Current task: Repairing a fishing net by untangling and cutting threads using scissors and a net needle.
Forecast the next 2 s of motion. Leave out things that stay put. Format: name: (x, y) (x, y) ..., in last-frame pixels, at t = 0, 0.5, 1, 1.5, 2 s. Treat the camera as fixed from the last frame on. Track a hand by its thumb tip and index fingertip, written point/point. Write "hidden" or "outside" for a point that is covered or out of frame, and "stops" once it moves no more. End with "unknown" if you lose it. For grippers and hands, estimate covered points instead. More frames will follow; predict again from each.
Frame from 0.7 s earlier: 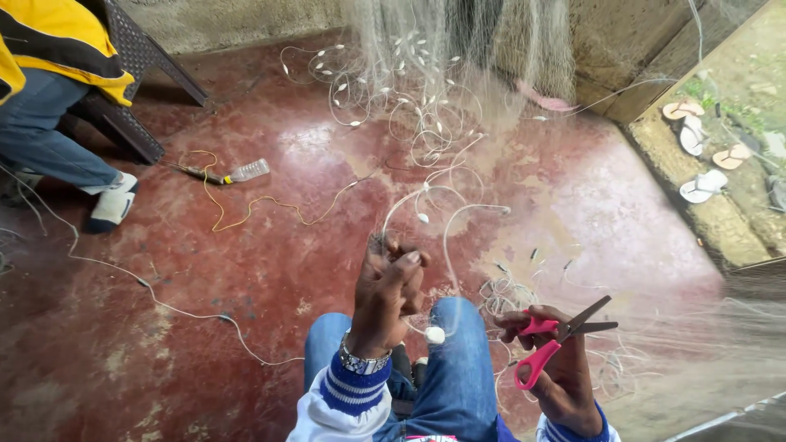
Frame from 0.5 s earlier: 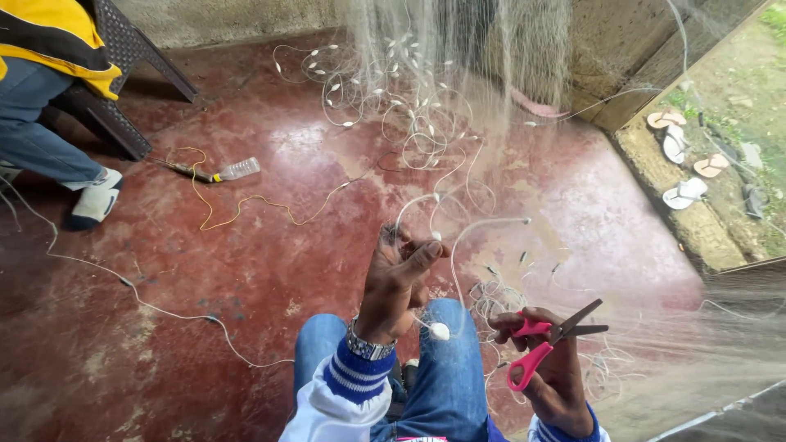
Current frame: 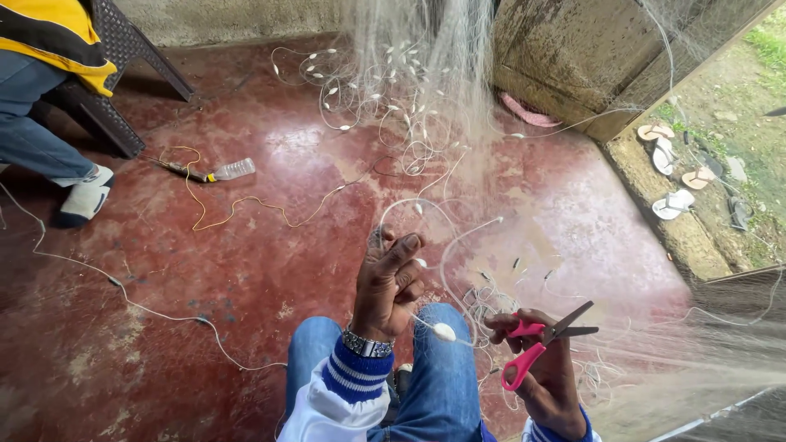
pink-handled scissors: (545, 340) (541, 298) (406, 331) (399, 314) (404, 303)
white net cord with floats: (382, 231) (326, 249) (309, 251) stops
left hand: (416, 241)/(390, 238) (375, 267)/(355, 269) (357, 269)/(343, 267) stops
right hand: (512, 371)/(521, 316) (506, 331)/(520, 277) (434, 374)/(394, 350) (424, 345)/(389, 331) (425, 331)/(398, 317)

